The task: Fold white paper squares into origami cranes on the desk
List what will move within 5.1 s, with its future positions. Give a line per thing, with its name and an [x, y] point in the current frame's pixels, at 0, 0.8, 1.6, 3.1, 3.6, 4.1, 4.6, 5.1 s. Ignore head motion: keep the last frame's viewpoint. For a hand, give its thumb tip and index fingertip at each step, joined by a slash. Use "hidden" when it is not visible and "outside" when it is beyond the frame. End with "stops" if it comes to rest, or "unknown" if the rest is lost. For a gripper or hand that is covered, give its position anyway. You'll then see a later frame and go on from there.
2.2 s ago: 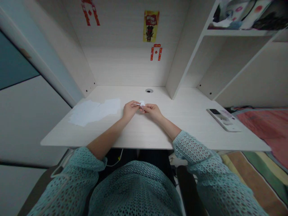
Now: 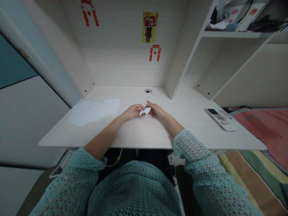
white origami crane: [145, 111] [144, 108] [144, 107] [141, 108] [164, 109] [186, 110] stops
left hand: [146, 115]/[144, 111] [144, 106]/[142, 112] [142, 102]/[141, 108] [137, 103]/[137, 104] [135, 100]/[138, 105] [135, 100]/[138, 105] [123, 106]/[117, 98] [122, 107]/[119, 106]
right hand: [147, 102]/[147, 110] [145, 104]/[147, 111] [146, 101]/[147, 108] [146, 109]/[147, 109] unknown

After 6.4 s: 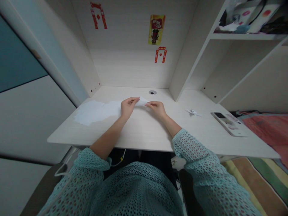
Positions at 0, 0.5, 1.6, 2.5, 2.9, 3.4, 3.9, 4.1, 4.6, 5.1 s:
white paper square: [142, 102] [138, 107] [144, 102] [144, 101] [142, 102] [142, 107] [142, 106] stops
left hand: [139, 100]/[139, 99] [138, 101]/[138, 101] [141, 102]/[139, 102] [138, 105]/[139, 105] [137, 97]/[140, 101] [144, 105]/[140, 108] [142, 103]/[137, 108] [141, 102]/[138, 107] [139, 100]/[139, 105] [138, 99]/[139, 103]
right hand: [146, 105]/[145, 104] [146, 106]/[145, 107] [152, 100]/[150, 102] [152, 101]/[152, 104] [150, 100]/[151, 104] [148, 103]/[148, 105] [147, 104]/[147, 105] [147, 104]/[146, 104] stops

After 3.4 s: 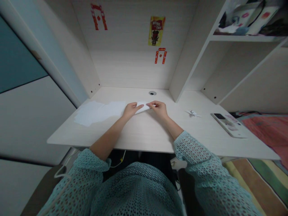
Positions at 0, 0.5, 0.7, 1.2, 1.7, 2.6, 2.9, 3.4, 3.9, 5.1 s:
left hand: [144, 105]/[140, 109] [142, 103]/[138, 109] [141, 103]/[138, 108] [140, 101]/[139, 106] [138, 100]/[139, 104] [142, 104]/[140, 102] [142, 104]/[141, 101] [142, 104]/[141, 101] [142, 105]/[141, 104] [142, 104]/[141, 104]
right hand: [148, 104]/[148, 106] [147, 105]/[147, 106] [147, 105]/[147, 105] [146, 106]/[146, 104] [146, 105]/[146, 103] [146, 106]/[145, 103] [146, 106]/[144, 103] [146, 106]/[145, 103] [146, 107]/[144, 104] [142, 106]/[142, 106]

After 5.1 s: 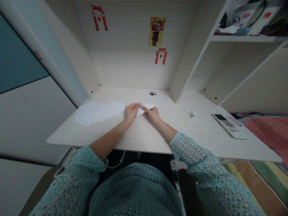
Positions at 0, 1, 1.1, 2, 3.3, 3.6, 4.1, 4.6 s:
left hand: [141, 104]/[141, 105] [136, 100]/[136, 103] [136, 101]/[137, 103] [143, 110]/[140, 112] [142, 105]/[141, 109] [142, 104]/[140, 109] [145, 108]/[144, 109] [145, 107]/[144, 108]
right hand: [142, 106]/[142, 106] [142, 106]/[143, 111] [142, 107]/[144, 111] [163, 98]/[162, 100] [153, 101]/[151, 107] [147, 106]/[147, 110] [148, 105]/[148, 109] [144, 109]/[144, 112]

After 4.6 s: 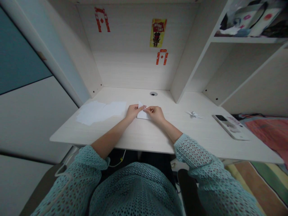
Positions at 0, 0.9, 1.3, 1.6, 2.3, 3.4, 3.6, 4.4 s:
left hand: [146, 107]/[145, 108] [140, 101]/[139, 105] [140, 102]/[140, 105] [139, 102]/[139, 105] [138, 101]/[137, 106] [136, 100]/[139, 103] [134, 100]/[138, 102] [143, 105]/[143, 105]
right hand: [145, 109]/[145, 112] [147, 109]/[148, 112] [148, 108]/[154, 113] [148, 108]/[152, 112] [152, 104]/[154, 108] [150, 107]/[151, 109] [150, 107]/[150, 109] [146, 113]/[145, 106]

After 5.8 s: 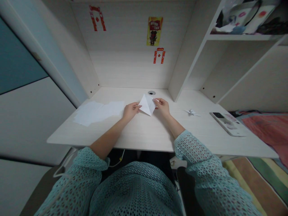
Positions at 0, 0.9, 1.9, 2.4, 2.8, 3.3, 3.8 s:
left hand: [142, 106]/[141, 105] [137, 103]/[137, 104] [135, 109]/[136, 109] [143, 106]/[139, 98] [141, 104]/[141, 101] stops
right hand: [154, 100]/[154, 100] [153, 104]/[150, 103] [152, 104]/[150, 106] [148, 105]/[147, 106] [147, 106]/[147, 100] stops

